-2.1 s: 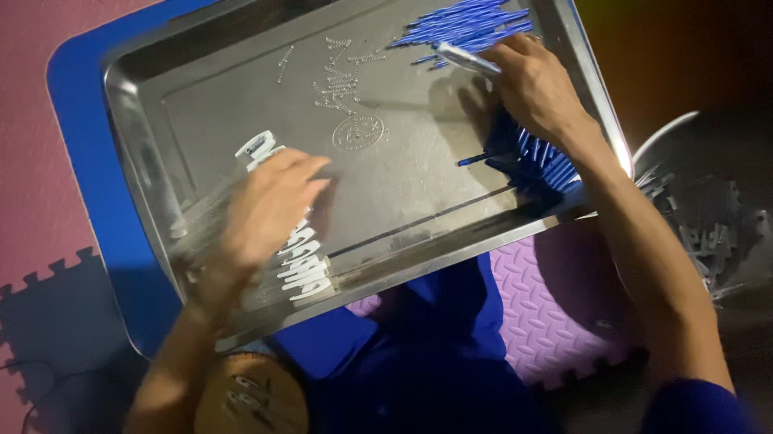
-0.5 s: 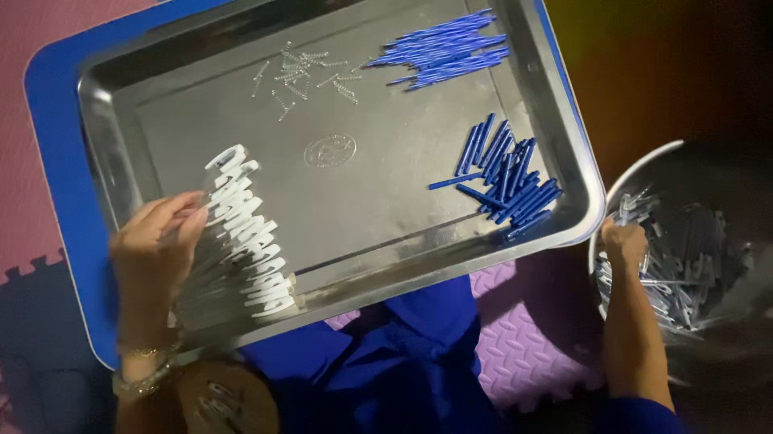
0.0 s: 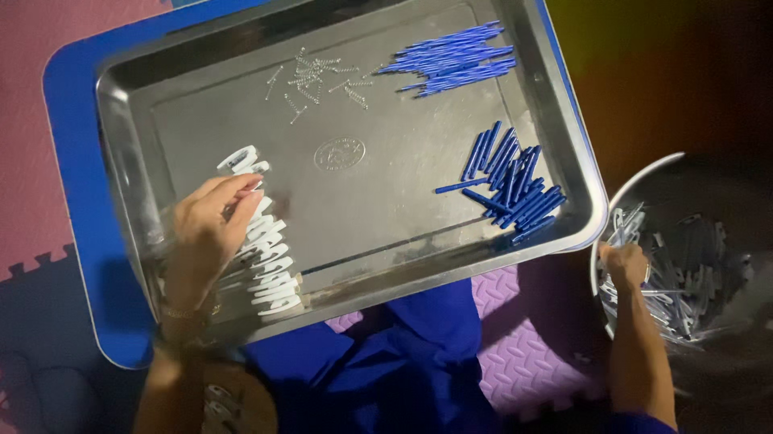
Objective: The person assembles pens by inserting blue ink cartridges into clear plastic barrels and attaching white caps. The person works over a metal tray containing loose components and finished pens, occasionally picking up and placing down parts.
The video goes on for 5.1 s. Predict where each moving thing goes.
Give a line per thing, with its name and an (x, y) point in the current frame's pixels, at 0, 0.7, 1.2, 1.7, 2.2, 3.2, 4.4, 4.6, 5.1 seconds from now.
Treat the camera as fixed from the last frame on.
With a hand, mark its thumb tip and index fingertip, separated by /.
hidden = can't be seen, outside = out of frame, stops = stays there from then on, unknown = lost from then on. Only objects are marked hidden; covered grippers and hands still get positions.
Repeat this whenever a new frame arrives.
clear pen with white clip and blue button: hidden hidden (367, 218) (370, 219) (394, 208) (438, 163) (429, 185) (402, 252) (412, 133)
clear pen barrel with white clip: hidden hidden (355, 189) (347, 202) (356, 208) (344, 201) (345, 206) (344, 201) (346, 230)
clear pen with white clip and blue button: hidden hidden (345, 203) (337, 217) (349, 220) stops
dark blue pen plunger: hidden hidden hidden hidden (327, 166) (334, 136) (340, 141) (339, 132) (366, 169)
left hand: (257, 195)/(259, 180) (273, 186)/(277, 172) (302, 202)/(306, 187) (314, 211)/(323, 195) (334, 207)/(340, 189) (355, 206)/(358, 167) (357, 208)/(357, 189) (353, 203)/(358, 184) (364, 236)/(375, 203)
right hand: (601, 244)/(614, 259) (686, 208)/(681, 220) (371, 236)/(387, 214) (357, 232)/(380, 218) (386, 228)/(397, 223) (377, 156)/(384, 175) (344, 186)/(361, 182) (345, 202)/(348, 212) (363, 159)/(353, 170)

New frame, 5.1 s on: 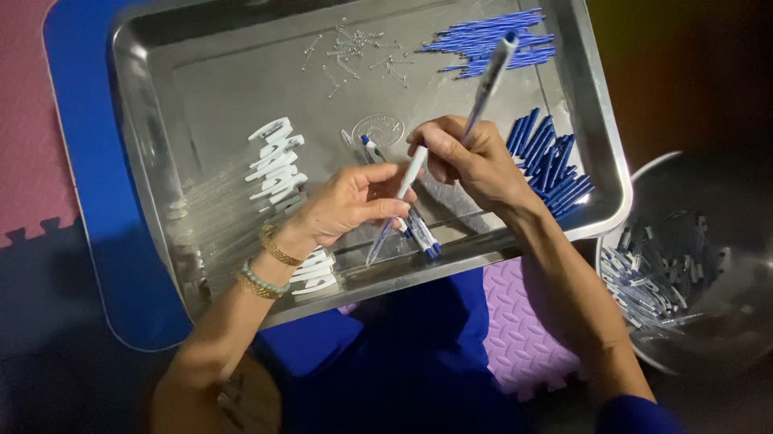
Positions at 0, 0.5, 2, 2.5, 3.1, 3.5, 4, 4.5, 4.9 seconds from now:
clear pen with white clip and blue button: (479, 106) (507, 71) (507, 77) (560, 45) (573, 69) (444, 141) (440, 141) (416, 83) (407, 65)
clear pen barrel with white clip: (396, 205) (402, 233) (397, 235) (396, 235) (391, 229) (384, 181) (350, 156) (239, 131) (221, 138)
dark blue pen plunger: (425, 142) (453, 128) hidden hidden hidden hidden hidden hidden hidden
thin blue ink refill: hidden (435, 162) (448, 146) (482, 89) (497, 84) stops
left hand: (413, 212)/(422, 179) (410, 238)/(425, 165) (408, 237)/(425, 172) (407, 235)/(430, 173) (405, 224)/(417, 162) (391, 179)/(409, 175) (367, 159)/(380, 157) (245, 135)/(253, 115) (219, 140)/(237, 126)
right hand: (426, 131)/(409, 143) (472, 83)/(471, 107) (481, 95)/(469, 109) (527, 53)/(518, 65) (542, 80)/(527, 88) (425, 141)/(398, 157) (414, 154)/(401, 159) (400, 100)/(396, 108) (395, 83)/(388, 66)

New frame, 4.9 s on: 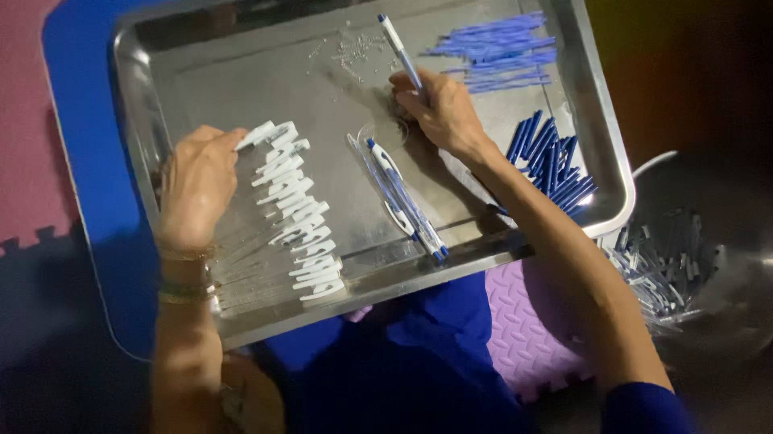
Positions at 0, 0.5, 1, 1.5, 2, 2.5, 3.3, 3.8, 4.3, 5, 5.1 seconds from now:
clear pen with white clip and blue button: (413, 76) (417, 110) (399, 160) (410, 149) (410, 96) (446, 107) (450, 113) (449, 119) (438, 175) (427, 92) (423, 96)
clear pen barrel with white clip: (400, 190) (400, 190) (400, 190) (400, 190) (362, 149) (358, 167) (361, 165) (363, 169) (360, 171) (370, 206) (370, 209)
dark blue pen plunger: hidden hidden hidden hidden (317, 84) (344, 91) (354, 95) (352, 96) (349, 92) (390, 134) (392, 137)
left hand: (228, 151)/(246, 137) (246, 132)/(245, 139) (296, 154)/(302, 136) (381, 187)/(377, 157) (354, 137)/(366, 124) (359, 160)/(367, 126) (367, 165)/(374, 135) (375, 164)/(374, 144) (366, 159)/(370, 134) (383, 198)/(395, 169) (379, 206)/(391, 179)
right hand: (402, 94)/(394, 77) (397, 129)/(399, 127) (398, 193)/(406, 179) (400, 181)/(398, 167) (385, 120)/(403, 136) (404, 118)/(411, 106) (391, 132)/(399, 124) (378, 137)/(388, 134) (370, 158)/(378, 154) (395, 129)/(378, 134) (395, 131)/(386, 143)

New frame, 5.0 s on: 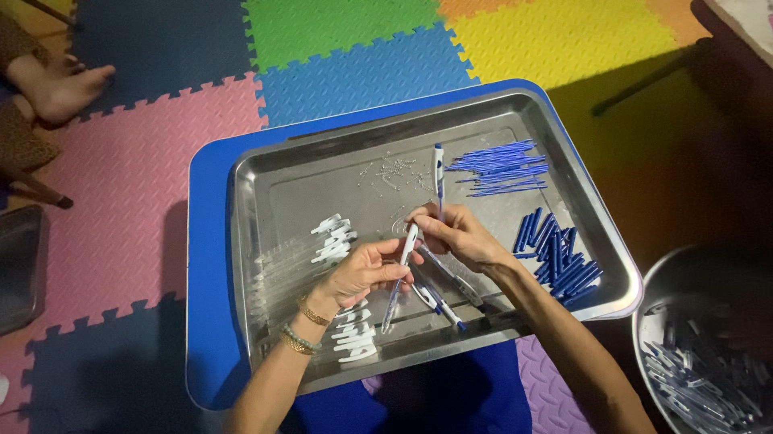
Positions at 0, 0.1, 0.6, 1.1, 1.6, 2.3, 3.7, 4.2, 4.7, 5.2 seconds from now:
clear pen with white clip and blue button: (441, 193) (439, 196) (434, 212) (459, 210) (453, 212) (455, 211) (423, 202) (420, 211) (420, 222) (498, 165)
clear pen barrel with white clip: (400, 277) (400, 280) (394, 279) (389, 246) (392, 249) (394, 248) (401, 285) (404, 288) (402, 295) (404, 303)
dark blue pen plunger: (415, 222) (417, 225) (398, 208) (380, 193) (383, 197) (384, 199) (417, 231) (423, 243) (422, 243) (471, 208)
left hand: (410, 270)/(420, 249) (408, 278)/(417, 257) (406, 278)/(420, 256) (391, 239)/(395, 217) (397, 245)/(399, 222) (402, 247)/(398, 225) (412, 288)/(423, 264) (419, 288)/(424, 250) (414, 300)/(427, 254) (414, 305)/(434, 249)
right hand: (418, 218)/(406, 222) (418, 220)/(412, 228) (415, 231)/(425, 243) (410, 220)/(420, 215) (396, 225)/(408, 223) (400, 225)/(410, 224) (411, 224)/(417, 238) (420, 229)/(442, 244) (414, 232)/(433, 240) (487, 181)/(498, 209)

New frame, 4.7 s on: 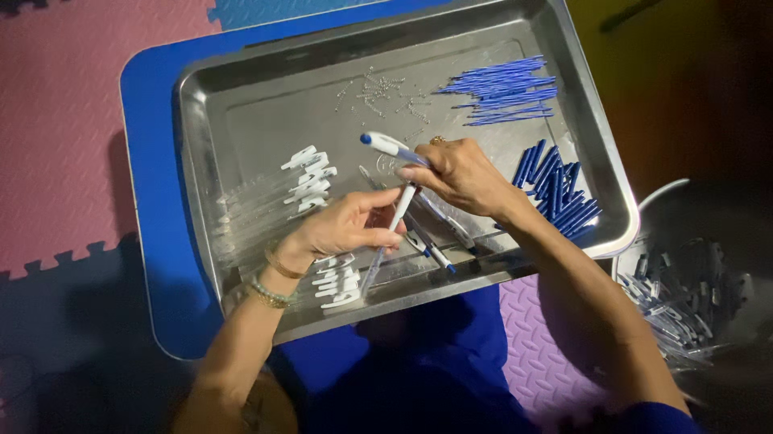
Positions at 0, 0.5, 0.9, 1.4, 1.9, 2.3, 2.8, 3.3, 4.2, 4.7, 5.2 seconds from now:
clear pen with white clip and blue button: (411, 156) (508, 84) (535, 149) (504, 176) (493, 176) (455, 153) (447, 157) (525, 132) (551, 86) (448, 114) (438, 116)
clear pen barrel with white clip: (389, 237) (392, 246) (389, 230) (385, 215) (384, 207) (386, 194) (342, 155) (357, 164) (352, 165) (358, 154) (362, 160)
dark blue pen plunger: (413, 181) (471, 139) (503, 188) hidden hidden hidden hidden hidden hidden hidden hidden
thin blue ink refill: hidden hidden hidden hidden hidden hidden (410, 174) (463, 149) (507, 114) stops
left hand: (403, 244)/(417, 192) (403, 251)/(426, 187) (399, 226)/(407, 177) (398, 209)/(402, 174) (395, 204)/(395, 169) (394, 188)/(414, 181) (376, 164)/(380, 167) (363, 169)/(374, 151) (364, 171)/(372, 154) (360, 159)/(373, 141) (370, 168)/(374, 146)
right hand: (404, 168)/(425, 177) (493, 105)/(501, 140) (527, 166)/(539, 173) (502, 194)/(502, 192) (496, 185)/(501, 182) (440, 160)/(412, 175) (426, 171)/(410, 175) (495, 149)/(486, 151) (546, 96)/(547, 92) (422, 137)/(417, 142) (424, 133)/(422, 129)

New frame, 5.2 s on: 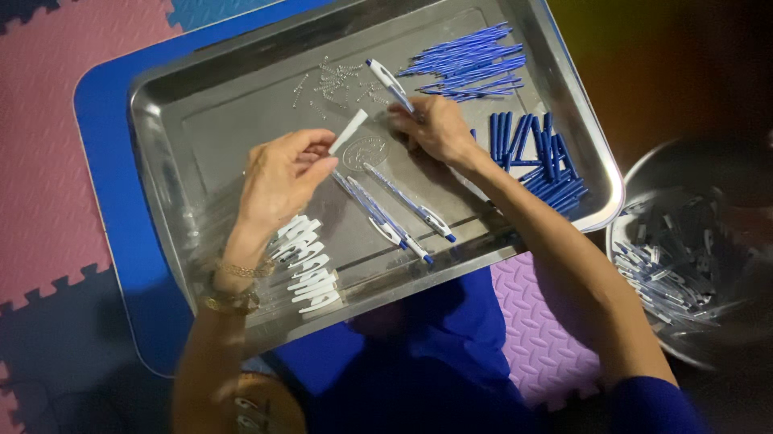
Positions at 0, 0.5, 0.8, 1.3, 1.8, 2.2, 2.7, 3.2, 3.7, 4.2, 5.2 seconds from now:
clear pen with white clip and blue button: (405, 101) (471, 135) (417, 195) (425, 185) (439, 167) (439, 175) (399, 182) (419, 109) (428, 119) (435, 127) (428, 136)
clear pen barrel with white clip: (324, 158) (319, 172) (327, 191) (338, 196) (259, 251) (255, 270) hidden hidden hidden hidden hidden
clear pen with white clip and blue button: (409, 201) (409, 201) (410, 204) (427, 201) (429, 176) (420, 192) (397, 228) (373, 189) (344, 180) stops
left hand: (334, 165)/(335, 142) (333, 172)/(298, 105) (338, 184)/(309, 119) (349, 191)/(326, 132) (283, 256)/(293, 234) (271, 276)/(277, 253) (364, 227)/(371, 210) (367, 199)/(368, 174) (357, 185)/(360, 163) (363, 187)/(363, 159) (366, 189)/(361, 167)
right hand: (391, 121)/(390, 116) (474, 151)/(475, 147) (413, 214)/(418, 191) (429, 205)/(434, 189) (419, 193)/(419, 189) (418, 199)/(423, 194) (387, 217)/(388, 206) (411, 127)/(405, 162) (376, 146)/(394, 127) (372, 153)/(390, 140) (357, 161)/(377, 155)

